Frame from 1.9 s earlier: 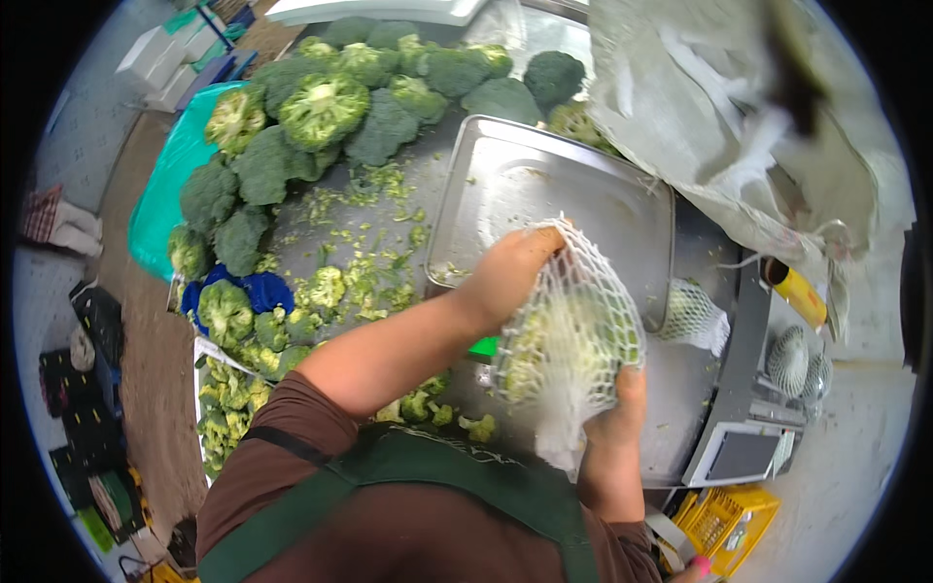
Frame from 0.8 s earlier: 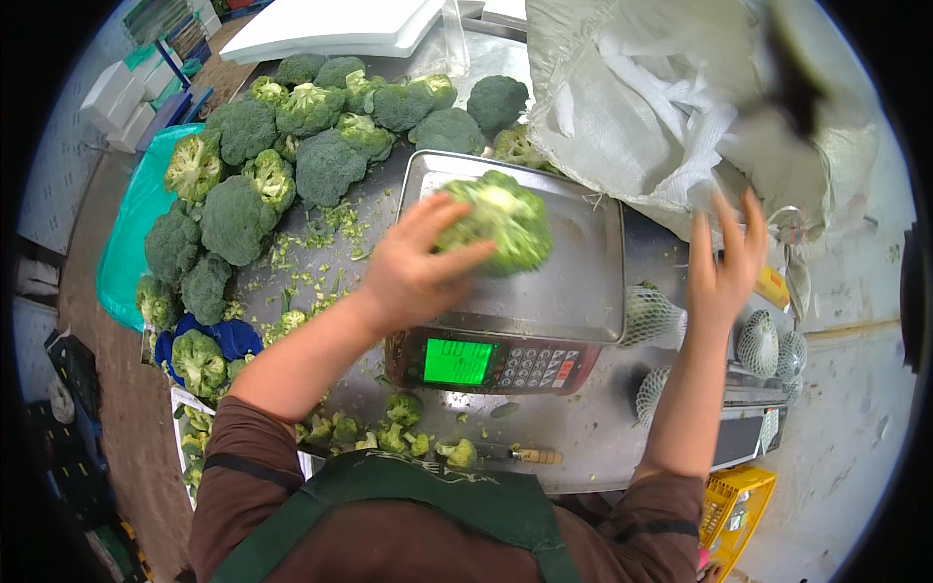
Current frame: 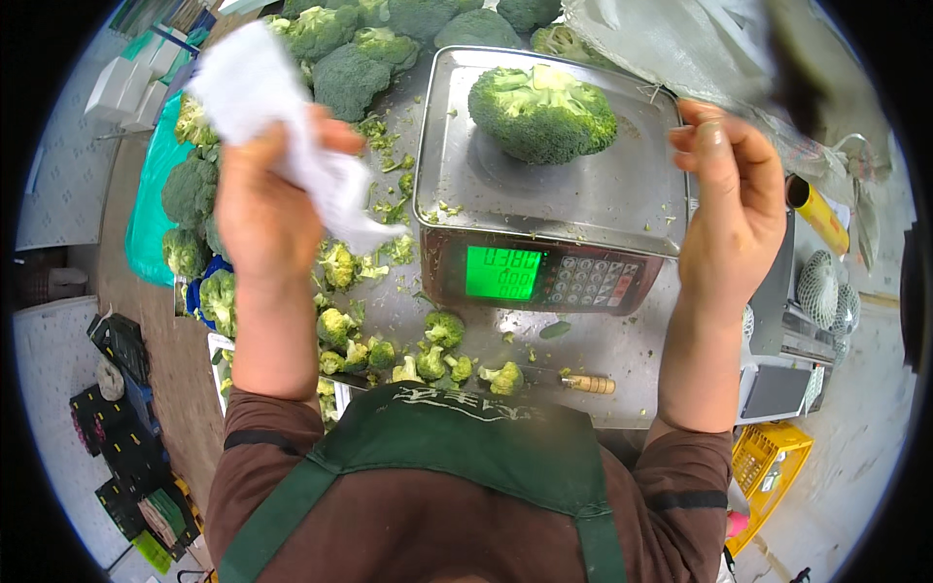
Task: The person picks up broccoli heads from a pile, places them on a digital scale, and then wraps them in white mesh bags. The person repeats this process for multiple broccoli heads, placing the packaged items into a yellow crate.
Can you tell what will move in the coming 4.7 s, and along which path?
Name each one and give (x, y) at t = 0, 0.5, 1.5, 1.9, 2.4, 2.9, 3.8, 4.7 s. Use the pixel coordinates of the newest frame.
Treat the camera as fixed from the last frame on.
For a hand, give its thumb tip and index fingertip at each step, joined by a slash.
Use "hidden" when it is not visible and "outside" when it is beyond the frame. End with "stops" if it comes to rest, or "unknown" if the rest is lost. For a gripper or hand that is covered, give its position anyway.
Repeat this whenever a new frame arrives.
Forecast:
broccoli head: (542, 114) (542, 131) (565, 204) (595, 147) (562, 177) (519, 128) (495, 157) (519, 170)
white mesh sleeve: (284, 124) (483, 77) (537, 137) (525, 177) (526, 138) (413, 132) (402, 137) (434, 344)
broccoli floret: hidden hidden hidden hidden (585, 164) (482, 330) (447, 322) hidden
left hand: (272, 124)/(307, 100) (515, 103)/(483, 72) (547, 180)/(541, 122) (549, 200)/(536, 115) (564, 205)/(570, 129) (457, 183)/(456, 103) (452, 152)/(458, 104) (454, 393)/(460, 303)
right hand: (706, 134)/(705, 115) (568, 159)/(584, 109) (611, 203)/(589, 129) (611, 189)/(646, 103) (576, 184)/(585, 125) (626, 203)/(634, 128) (661, 133)/(689, 131) (466, 381)/(471, 300)

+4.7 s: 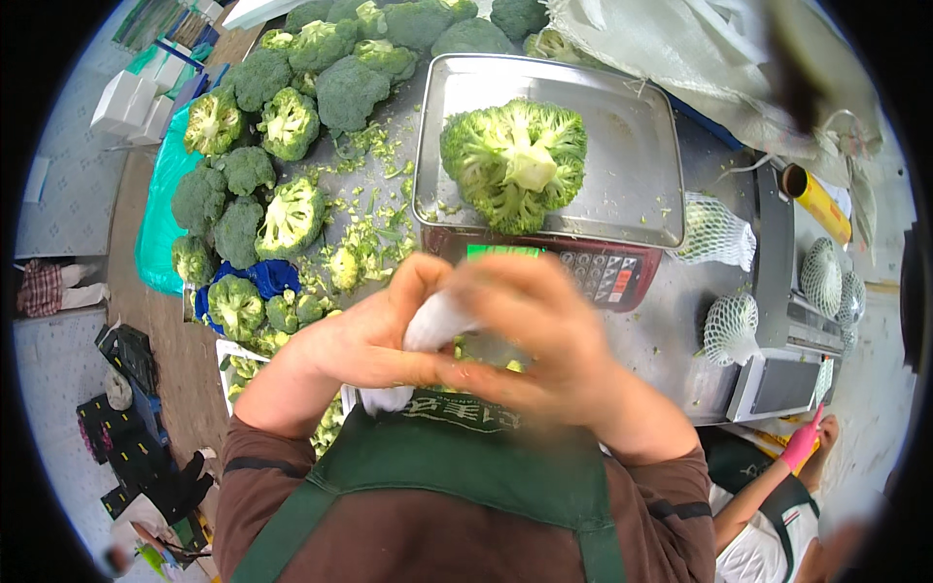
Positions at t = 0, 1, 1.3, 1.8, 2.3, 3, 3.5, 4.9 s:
broccoli head: (513, 163) (513, 163) (513, 163) (519, 132) (537, 357) (550, 315) (707, 314) hidden
white mesh sleeve: (432, 324) (464, 323) (494, 377) (501, 166) (535, 362) (538, 308) (706, 313) hidden
broccoli head: (292, 217) (292, 217) (292, 217) (292, 217) (292, 217) (292, 217) (292, 217) (540, 126)
left hand: (452, 376)/(457, 288) (430, 198)/(460, 217) (467, 402)/(495, 376) (439, 133)/(448, 97) (521, 229)/(573, 233) (480, 243)/(515, 227) (450, 214)/(474, 203) (501, 182)/(549, 135)
right hand: (462, 359)/(463, 273) (525, 279)/(512, 227) (561, 308)/(540, 267) (557, 199)/(577, 141) (677, 335)/(644, 313) (579, 347)/(580, 256) (712, 330)/(726, 323) (706, 116)/(722, 89)

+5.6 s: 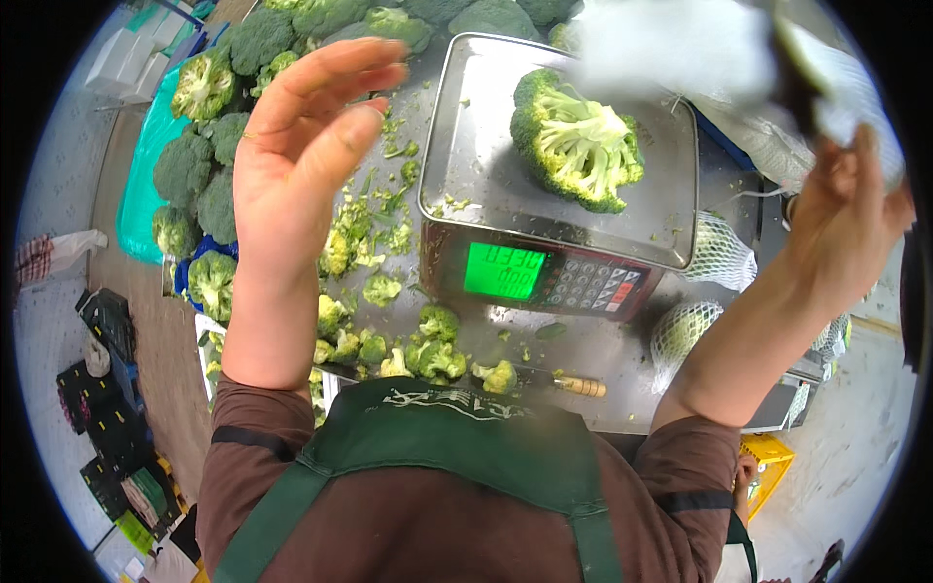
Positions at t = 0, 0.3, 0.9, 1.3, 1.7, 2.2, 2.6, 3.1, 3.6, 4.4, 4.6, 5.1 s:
broccoli head: (576, 140) (576, 140) (576, 140) (576, 140) (576, 140) (576, 140) (578, 134) (573, 328) (661, 269) (745, 289) stops
white mesh sleeve: (714, 58) (454, 301) (440, 324) (413, 372) (485, 391) (549, 365) (550, 164) (573, 324) (665, 265) (745, 289) stops
broccoli head: (184, 168) (184, 168) (184, 168) (184, 168) (184, 168) (184, 168) (184, 168) (184, 168) (184, 168) (197, 152) (362, 116) (561, 152)
left hand: (364, 124)/(379, 49) (506, 296)/(518, 186) (478, 286)/(488, 229) (482, 260)/(492, 243) (495, 274)/(504, 278) (476, 407)/(518, 367) (514, 122)/(521, 83) (542, 215)/(592, 237) (579, 308)/(599, 217) (166, 159)/(190, 136) (264, 118)/(352, 81) (505, 161)/(507, 118)
right hand: (851, 128)/(866, 124) (522, 277)/(554, 199) (516, 277)/(522, 254) (542, 257)/(557, 220) (547, 280)/(547, 251) (571, 326)/(567, 296) (619, 208)/(633, 187) (721, 276)/(692, 254) (679, 336)/(673, 293) (769, 297)/(785, 288) (610, 272)/(663, 199) (563, 227)/(601, 148)

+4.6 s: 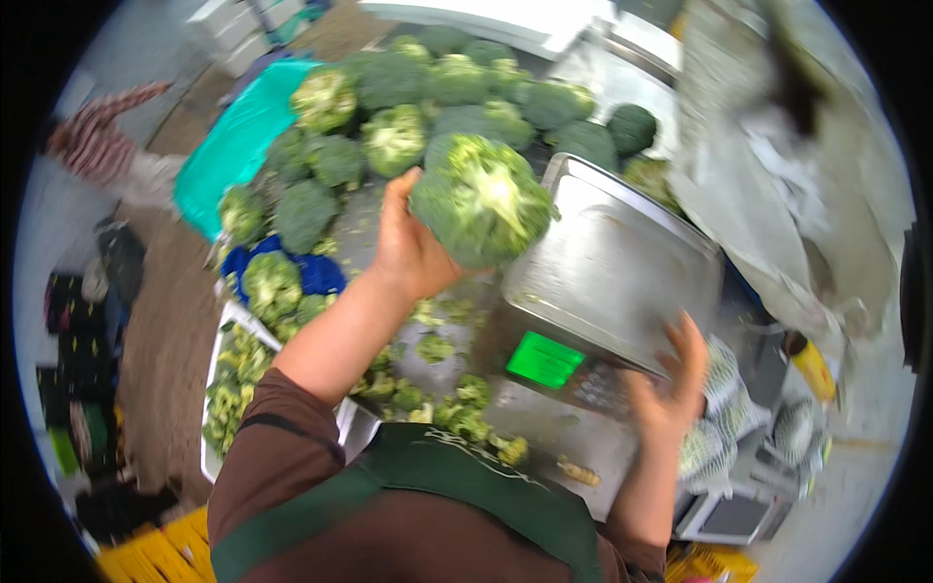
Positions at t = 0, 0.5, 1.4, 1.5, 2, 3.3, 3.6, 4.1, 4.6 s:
broccoli head: (481, 200) (621, 275) (648, 270) (647, 274) (623, 305) stops
left hand: (407, 167)/(483, 167) (586, 275)/(590, 239) (575, 225)/(577, 210) (596, 222)/(590, 207) (625, 306)/(626, 248) (612, 323)/(630, 248) (600, 316)/(614, 249) (604, 272)/(613, 223) (565, 240)/(568, 193)
right hand: (636, 376)/(688, 325) (609, 334)/(652, 279) (686, 290)/(701, 273) (672, 296)/(686, 275) (660, 346)/(686, 316) (637, 313)/(647, 280) (756, 302)/(775, 289) (801, 272)/(804, 267) (719, 164)/(731, 156)

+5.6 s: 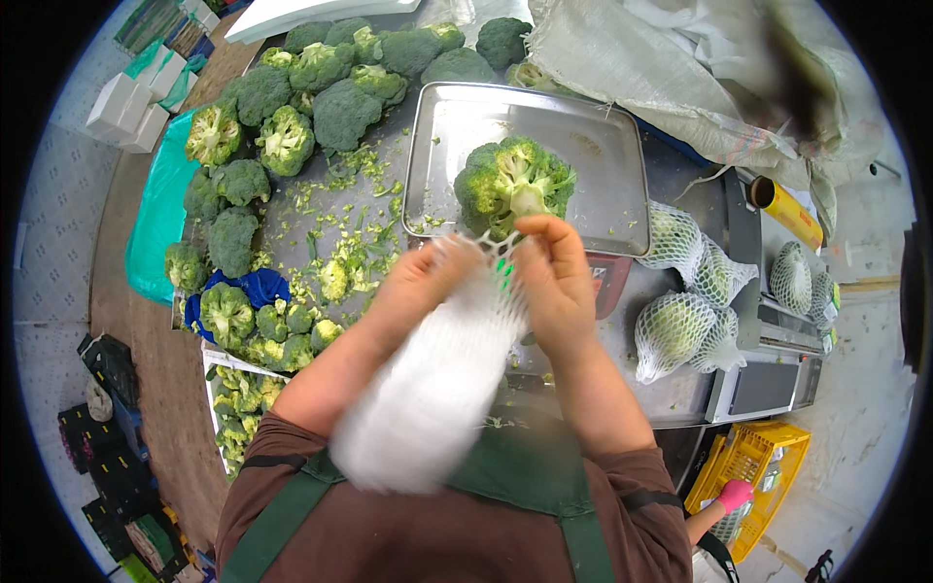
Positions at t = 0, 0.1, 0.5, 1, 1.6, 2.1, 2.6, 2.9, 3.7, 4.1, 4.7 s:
broccoli head: (515, 187) (515, 187) (515, 187) (519, 221) (570, 267) (747, 239) (718, 212) stops
white mesh sleeve: (434, 372) (465, 368) (484, 330) (507, 235) (569, 267) (747, 239) (718, 212) stops
broccoli head: (232, 242) (232, 242) (232, 242) (232, 242) (232, 242) (232, 242) (253, 215) (409, 162) (541, 170) stops
left hand: (457, 249)/(479, 258) (432, 224)/(470, 245) (442, 316)/(459, 266) (432, 139)/(470, 149) (508, 205)/(545, 183) (367, 203)/(353, 183) (241, 223)/(236, 207) (357, 176)/(398, 148) (331, 198)/(348, 184) (343, 203)/(361, 190) (552, 136)/(535, 103)
right hand: (501, 271)/(506, 233) (486, 325)/(481, 276) (530, 328)/(533, 275) (598, 226)/(589, 199) (637, 300)/(620, 258) (748, 227)/(752, 235) (718, 222)/(730, 208) (546, 243)/(572, 180) (650, 249)/(674, 215) (660, 274)/(668, 252) (561, 210)/(586, 187)

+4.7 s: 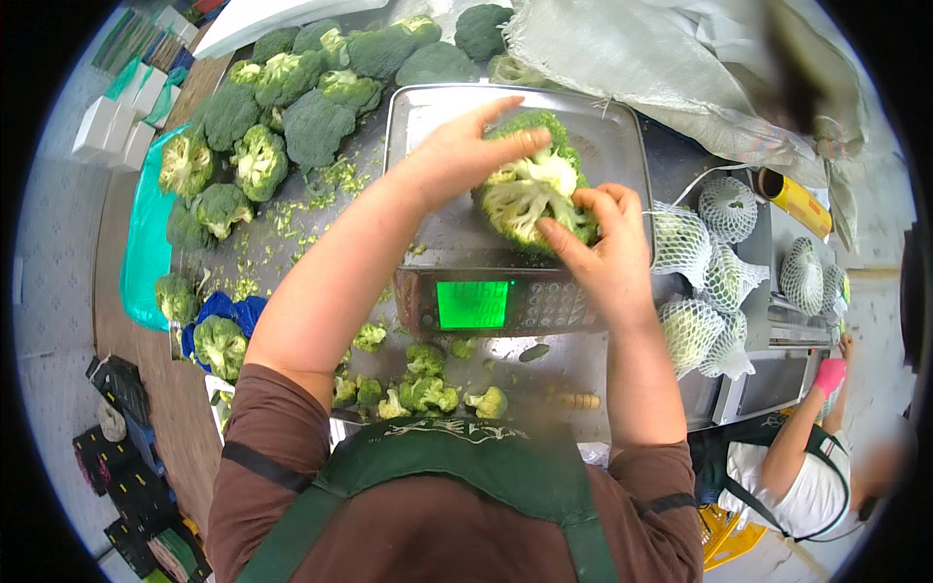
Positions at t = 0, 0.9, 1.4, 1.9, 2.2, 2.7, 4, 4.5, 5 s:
broccoli head: (534, 187) (507, 197) (512, 199) (513, 205) (504, 213) (458, 185) stops
white mesh sleeve: hidden hidden hidden hidden hidden hidden (714, 29) (657, 37) (446, 376)
broccoli floret: hidden hidden hidden (566, 179) (645, 146) (397, 392) hidden hidden hidden
left hand: (540, 146)/(520, 104) (443, 161)/(473, 138) (492, 233)/(481, 150) (515, 230)/(510, 159) (493, 192)/(481, 156) (445, 137)/(444, 119) (312, 202)/(319, 191) (347, 235)/(337, 164) (451, 314)/(466, 284)
right hand: (555, 229)/(583, 199) (571, 210)/(585, 160) (580, 209)/(605, 157) (546, 202)/(565, 157) (637, 148)/(664, 146) (581, 318)/(584, 279) (735, 36)/(736, 27) (685, 51)/outside (478, 293)/(480, 274)

